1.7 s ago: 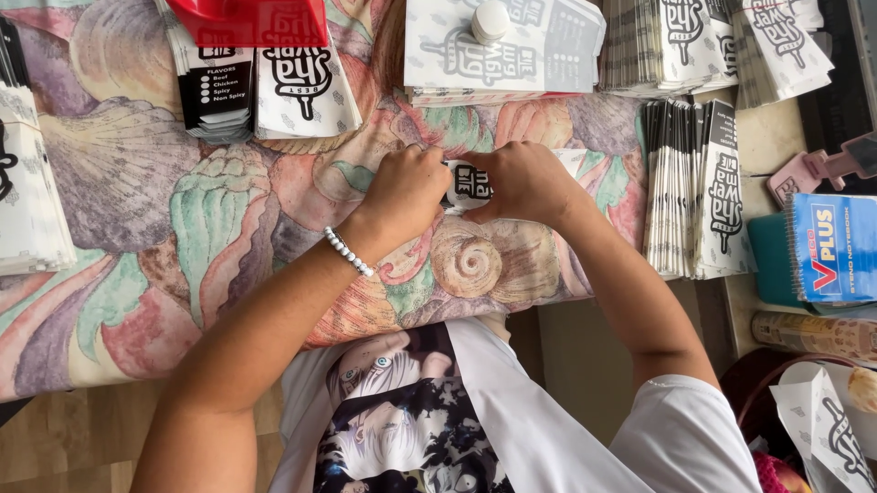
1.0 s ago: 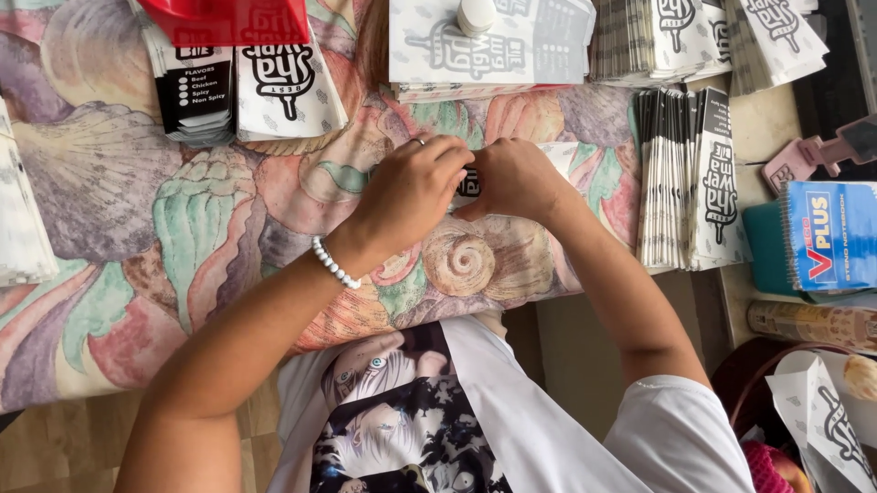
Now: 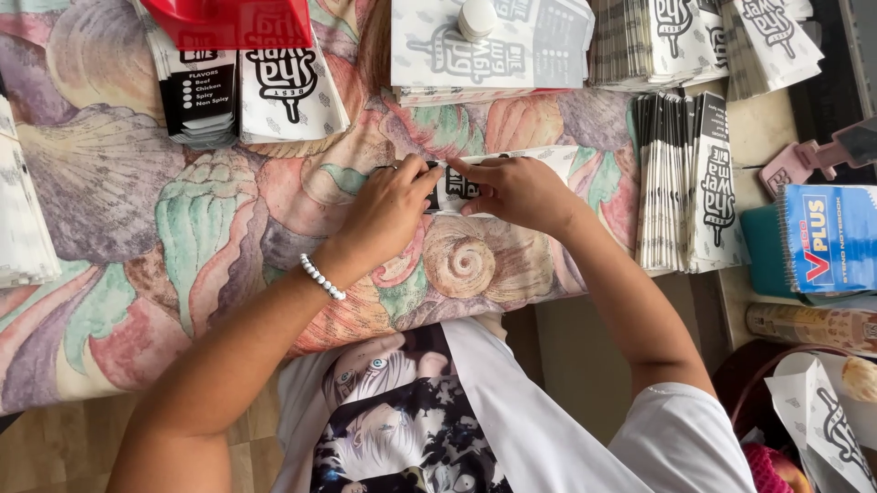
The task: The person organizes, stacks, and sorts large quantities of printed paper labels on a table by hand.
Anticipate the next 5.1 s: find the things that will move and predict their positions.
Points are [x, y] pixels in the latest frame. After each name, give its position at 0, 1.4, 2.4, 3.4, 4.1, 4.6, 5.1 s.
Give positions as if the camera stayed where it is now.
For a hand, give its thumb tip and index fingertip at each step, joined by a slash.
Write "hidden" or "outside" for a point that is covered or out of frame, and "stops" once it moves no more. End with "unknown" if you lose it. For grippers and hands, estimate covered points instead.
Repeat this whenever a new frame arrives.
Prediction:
stack of black-and-white shawarma wrappers: [469, 182] [466, 183] [478, 183] [484, 185] [487, 183] [487, 183] [474, 183]
left hand: [423, 202]/[440, 177] [431, 210]/[428, 193] [454, 202]/[460, 158] [454, 208]/[449, 175] [446, 213]/[441, 192] [431, 214]/[431, 200] [433, 209]/[435, 201]
right hand: [460, 214]/[453, 165] [457, 213]/[446, 168] [493, 218]/[483, 164] [518, 222]/[499, 165] [521, 223]/[495, 150] [525, 226]/[504, 150] [478, 212]/[475, 163]

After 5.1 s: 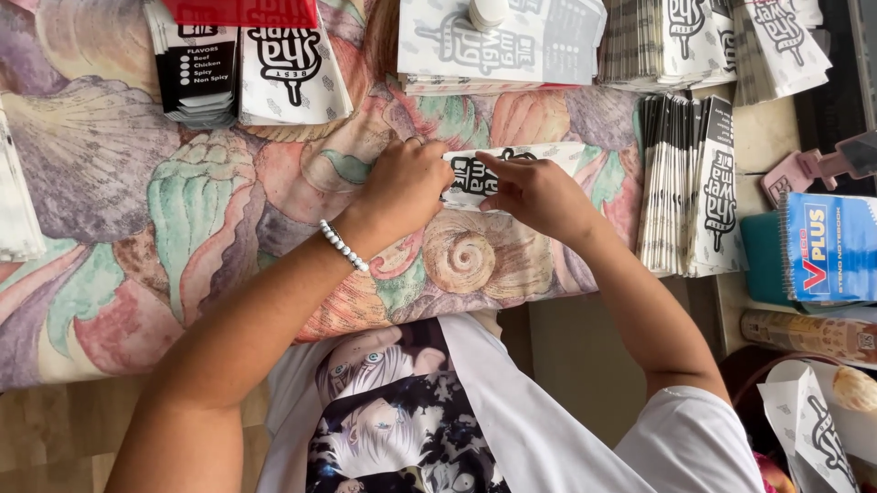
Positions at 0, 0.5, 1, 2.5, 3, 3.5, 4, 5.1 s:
left hand: [434, 202]/[436, 194] [477, 187]/[476, 178] [485, 201]/[477, 147] [477, 207]/[481, 151] [432, 198]/[444, 152] [432, 200]/[431, 143] [440, 215]/[430, 172] [422, 157]/[342, 46]
right hand: [480, 207]/[479, 158] [479, 210]/[476, 181] [478, 214]/[479, 165] [487, 198]/[493, 151] [482, 204]/[500, 147] [534, 230]/[553, 144] [513, 221]/[505, 148] [527, 159]/[520, 158]

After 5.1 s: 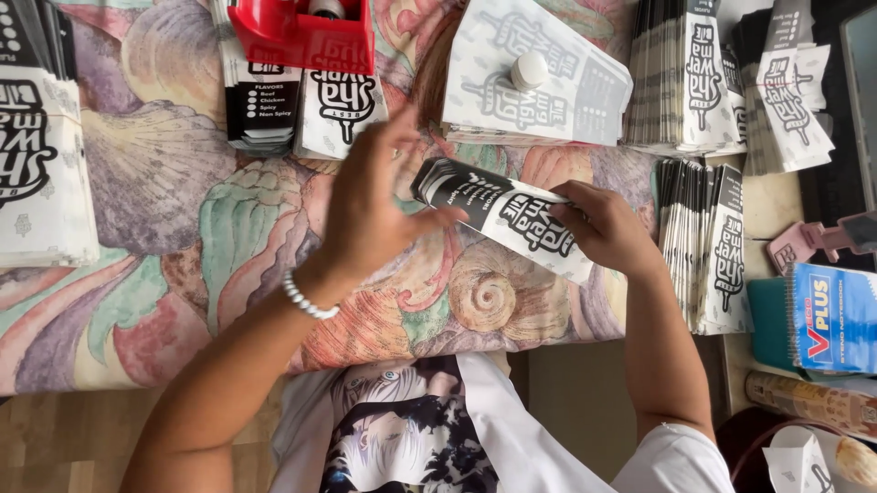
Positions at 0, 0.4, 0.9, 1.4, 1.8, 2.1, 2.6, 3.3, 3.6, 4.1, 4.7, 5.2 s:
stack of black-and-white shawarma wrappers: [510, 215] [487, 203] [484, 205] [479, 203] [482, 203] [483, 201] [517, 177] [438, 297] [413, 288] [491, 218] [425, 252] [453, 274]
second stack of black-and-white shawarma wrappers: [260, 79] [260, 79] [268, 85] [265, 84] [254, 72] [226, 58] [257, 131] [427, 257] [422, 268] [510, 223] [427, 269] [450, 291]
left hand: [473, 208]/[414, 108] [190, 69]/[145, 36] [281, 81]/[206, 48] [275, 83]/[222, 67] [258, 86]/[204, 49] [222, 82]/[172, 35] [243, 176]/[239, 110] [402, 239]/[412, 249] [391, 247]/[392, 246] [455, 278]/[457, 243] [389, 373]/[264, 290] [423, 308]/[408, 238]
right hand: [555, 211]/[548, 210] [532, 203]/[530, 208] [509, 197]/[515, 208] [509, 198]/[520, 211] [509, 198]/[515, 208] [509, 197]/[511, 205] [564, 191]/[560, 189] [478, 266]/[467, 255] [477, 282]/[455, 270] [544, 297]/[562, 241] [499, 276]/[486, 239] [488, 292]/[514, 224]

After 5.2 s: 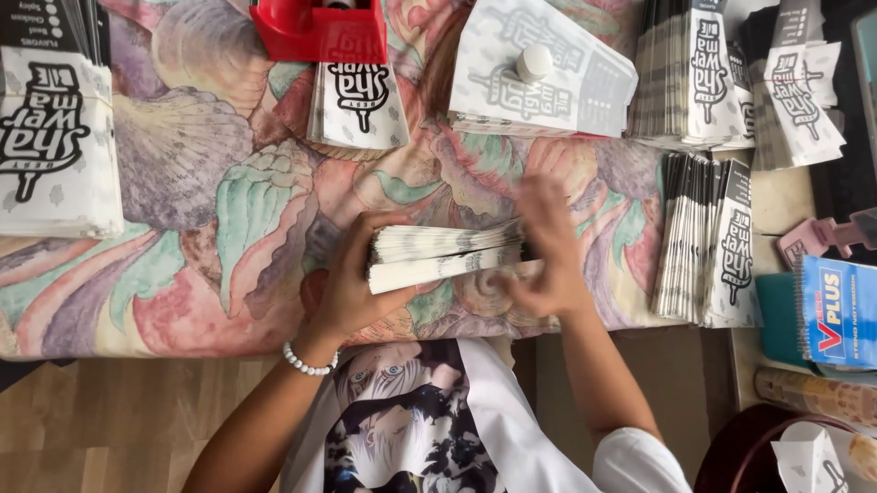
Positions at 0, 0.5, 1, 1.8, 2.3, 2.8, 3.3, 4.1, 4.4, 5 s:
stack of black-and-white shawarma wrappers: [449, 249] [465, 244] [459, 247] [453, 239] [477, 185] [462, 214] [487, 223] [488, 221] [480, 215] [483, 222]
left hand: [421, 283]/[406, 213] [429, 273]/[390, 226] [420, 263]/[398, 253] [403, 283]/[296, 183] [473, 248]/[449, 201] [456, 267]/[445, 248] [427, 250]/[485, 178] [428, 241]/[459, 194] [428, 240]/[461, 194] [471, 279]/[496, 191]
right hand: [484, 268]/[507, 197] [616, 216]/[558, 180] [498, 256]/[478, 216] [540, 244]/[530, 224] [516, 227]/[510, 196] [503, 233]/[478, 211] [512, 216]/[500, 204] [516, 281]/[528, 176] [492, 231]/[498, 187] [482, 247]/[494, 194]

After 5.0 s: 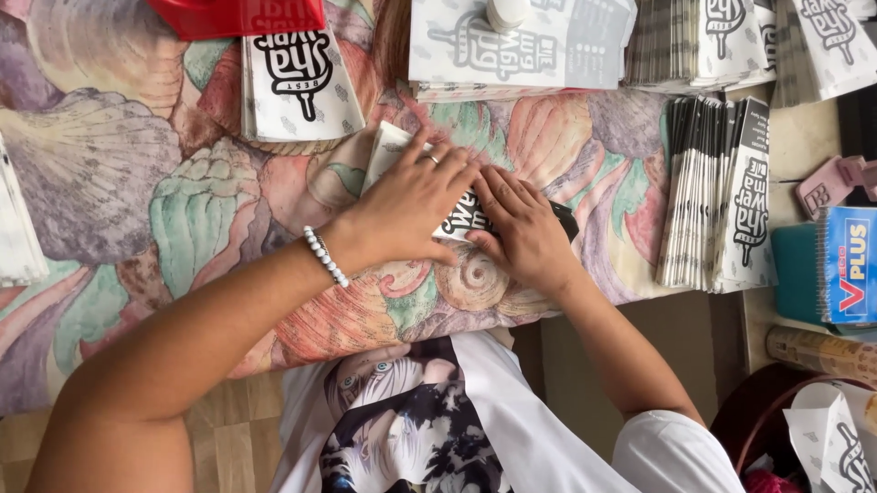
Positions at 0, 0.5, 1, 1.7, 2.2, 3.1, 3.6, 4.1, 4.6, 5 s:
stack of black-and-white shawarma wrappers: [463, 208] [476, 205] [477, 207] [483, 210] [486, 206] [478, 202] [474, 201] stops
left hand: [456, 272]/[475, 170] [453, 249]/[472, 175] [428, 240]/[466, 173] [432, 240]/[465, 179] [447, 266]/[496, 146] [394, 190]/[361, 147] [396, 207]/[363, 152] [463, 203]/[482, 167] [468, 225]/[474, 161] [436, 246]/[455, 178]
right hand: [465, 237]/[474, 174] [506, 254]/[514, 165] [524, 260]/[529, 162] [545, 268]/[545, 168] [563, 287]/[578, 165] [559, 266]/[614, 175] [546, 279]/[621, 171] [486, 225]/[494, 172] [472, 241]/[492, 172] [467, 244]/[489, 173]

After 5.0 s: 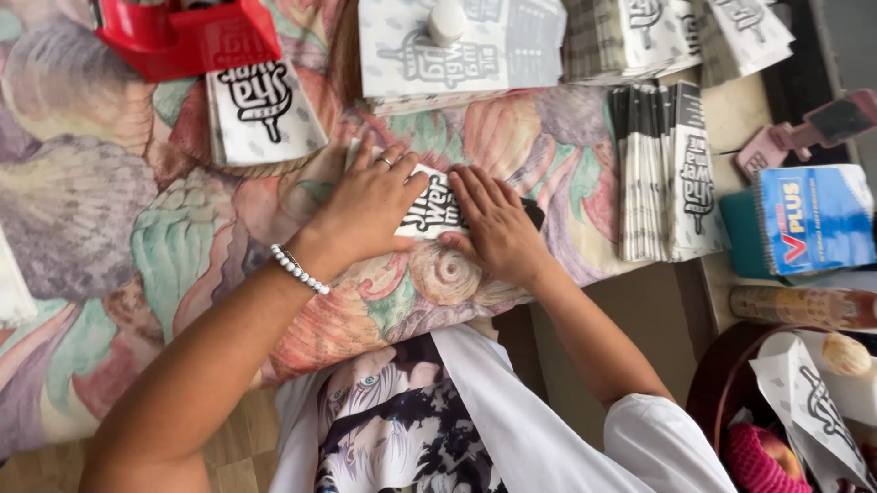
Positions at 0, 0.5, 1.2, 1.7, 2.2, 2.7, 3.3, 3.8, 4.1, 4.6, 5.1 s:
stack of black-and-white shawarma wrappers: [436, 203] [441, 205] [439, 215] [458, 128] [490, 105] [540, 111] [491, 191] outside outside outside outside
left hand: [411, 248]/[420, 183] [407, 253]/[430, 176] [403, 261]/[434, 187] [440, 190]/[272, 82] [513, 139]/[480, 89] [503, 183]/[511, 154] [451, 236]/[453, 191] [640, 19]/[643, 3] outside outside [650, 4]/outside
right hand: [438, 242]/[451, 175] [456, 222]/[457, 171] [449, 202]/[448, 192] [512, 159]/[509, 152] [505, 170]/[510, 138] [604, 122]/[597, 81] [549, 156]/[539, 134] outside outside unknown

